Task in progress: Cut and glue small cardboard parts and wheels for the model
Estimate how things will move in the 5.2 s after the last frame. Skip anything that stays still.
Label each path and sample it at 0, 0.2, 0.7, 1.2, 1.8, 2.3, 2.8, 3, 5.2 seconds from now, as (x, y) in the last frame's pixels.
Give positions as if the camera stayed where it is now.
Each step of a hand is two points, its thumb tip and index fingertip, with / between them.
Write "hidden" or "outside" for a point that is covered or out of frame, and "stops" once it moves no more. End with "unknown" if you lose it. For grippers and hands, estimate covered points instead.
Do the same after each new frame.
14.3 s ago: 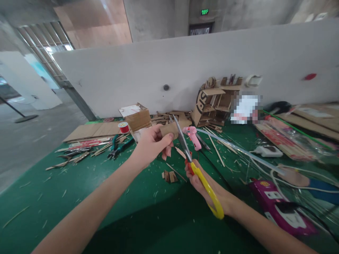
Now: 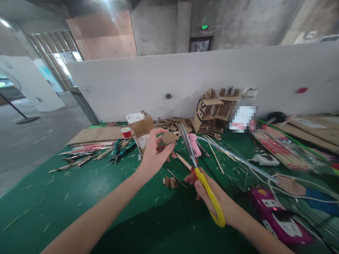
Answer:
scissors with yellow and red handles: (197, 169) (190, 166) (188, 165) (188, 166) (189, 166) (189, 165) (189, 166) (189, 166) hidden
left hand: (176, 143)/(167, 134) (170, 139)/(165, 133) (170, 136)/(161, 142) (172, 139)/(165, 139) (172, 138)/(165, 140) (173, 139)/(168, 142) (173, 138)/(168, 142) (174, 139)/(168, 143) (176, 140)/(172, 144)
right hand: (193, 180)/(188, 181) (186, 175)/(183, 176) (183, 177)/(182, 170) (183, 178)/(182, 170) (186, 177)/(181, 168) (186, 177)/(182, 168) (185, 176)/(181, 169) (185, 174)/(182, 173) unknown

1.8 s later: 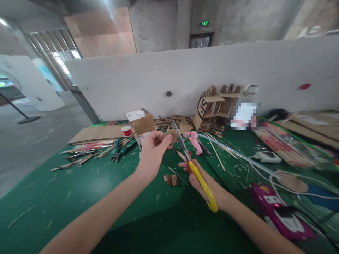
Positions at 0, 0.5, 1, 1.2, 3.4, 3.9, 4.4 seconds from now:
left hand: (173, 135)/(166, 138) (174, 136)/(169, 140) (174, 135)/(169, 140) (175, 136)/(169, 140) (177, 137)/(173, 142) (175, 137)/(175, 145) (176, 139)/(177, 146)

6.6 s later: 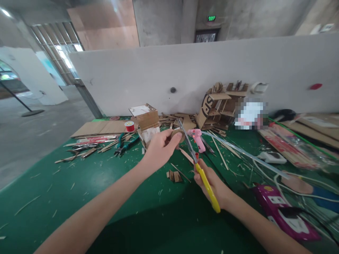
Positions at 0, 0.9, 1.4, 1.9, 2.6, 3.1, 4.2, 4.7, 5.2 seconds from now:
scissors with yellow and red handles: hidden (197, 164) (197, 163) (197, 163) (196, 163) (197, 164) (195, 165) (195, 164) (200, 158)
left hand: (181, 132)/(178, 145) (180, 137)/(174, 149) (177, 137)/(172, 144) (177, 137)/(172, 145) (176, 138)/(172, 145) (177, 139)/(173, 144) (177, 138)/(173, 144) (177, 137)/(172, 144) (166, 162)/(166, 162)

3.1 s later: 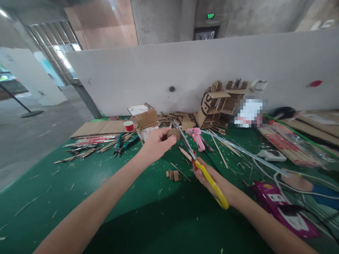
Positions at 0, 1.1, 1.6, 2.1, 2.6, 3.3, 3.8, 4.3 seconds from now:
scissors with yellow and red handles: (197, 162) (195, 163) (195, 163) (200, 156) (198, 163) (230, 171) (212, 169) (205, 157)
small round cardboard wheel: (174, 135) (173, 135) (173, 134) hidden hidden (161, 165) hidden hidden
left hand: (176, 138)/(172, 143) (176, 137)/(172, 143) (176, 136)/(171, 143) (165, 161)/(165, 161) (171, 162)/(166, 158) (175, 131)/(181, 128) unknown
right hand: (196, 171)/(192, 171) (190, 171)/(194, 173) (189, 168)/(193, 172) (192, 163)/(193, 165) (191, 174)/(192, 171) (222, 182)/(230, 191) (219, 184)/(225, 186) (213, 166)/(215, 165)

